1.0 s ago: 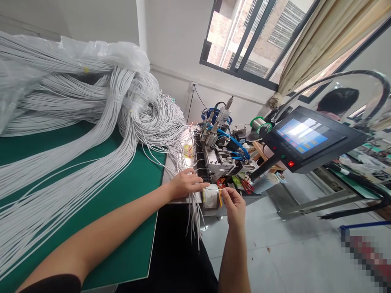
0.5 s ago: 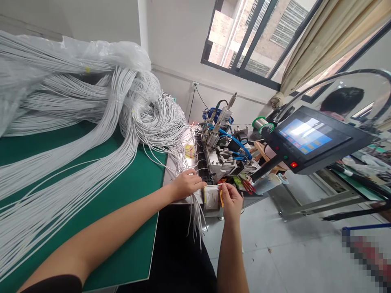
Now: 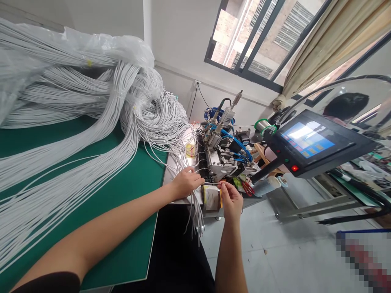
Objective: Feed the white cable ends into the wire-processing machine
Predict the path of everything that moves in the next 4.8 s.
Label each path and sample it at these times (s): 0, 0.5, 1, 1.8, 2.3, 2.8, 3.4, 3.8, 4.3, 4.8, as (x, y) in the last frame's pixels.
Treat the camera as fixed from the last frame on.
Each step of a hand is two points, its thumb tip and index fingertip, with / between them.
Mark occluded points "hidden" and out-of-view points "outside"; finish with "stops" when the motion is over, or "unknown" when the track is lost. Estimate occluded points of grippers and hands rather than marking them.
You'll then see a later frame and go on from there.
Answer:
thin white cable: hidden hidden hidden hidden hidden hidden (198, 199) (214, 198) (209, 192) (218, 191)
left hand: (198, 180)/(201, 183) (196, 180)/(201, 182) (199, 179)/(205, 177) (196, 181)/(204, 178) (195, 181)/(203, 178) (194, 180)/(202, 177) (195, 179)/(202, 179) (203, 186)/(209, 187) (204, 189)/(209, 187) (202, 187)/(203, 188)
right hand: (223, 185)/(220, 183) (221, 185)/(219, 185) (217, 180)/(217, 182) (215, 178)/(217, 183) (217, 180)/(217, 186) (226, 193)/(222, 196) (203, 210)/(202, 212) (223, 206)/(226, 213) (211, 194)/(212, 198) (233, 193)/(233, 190)

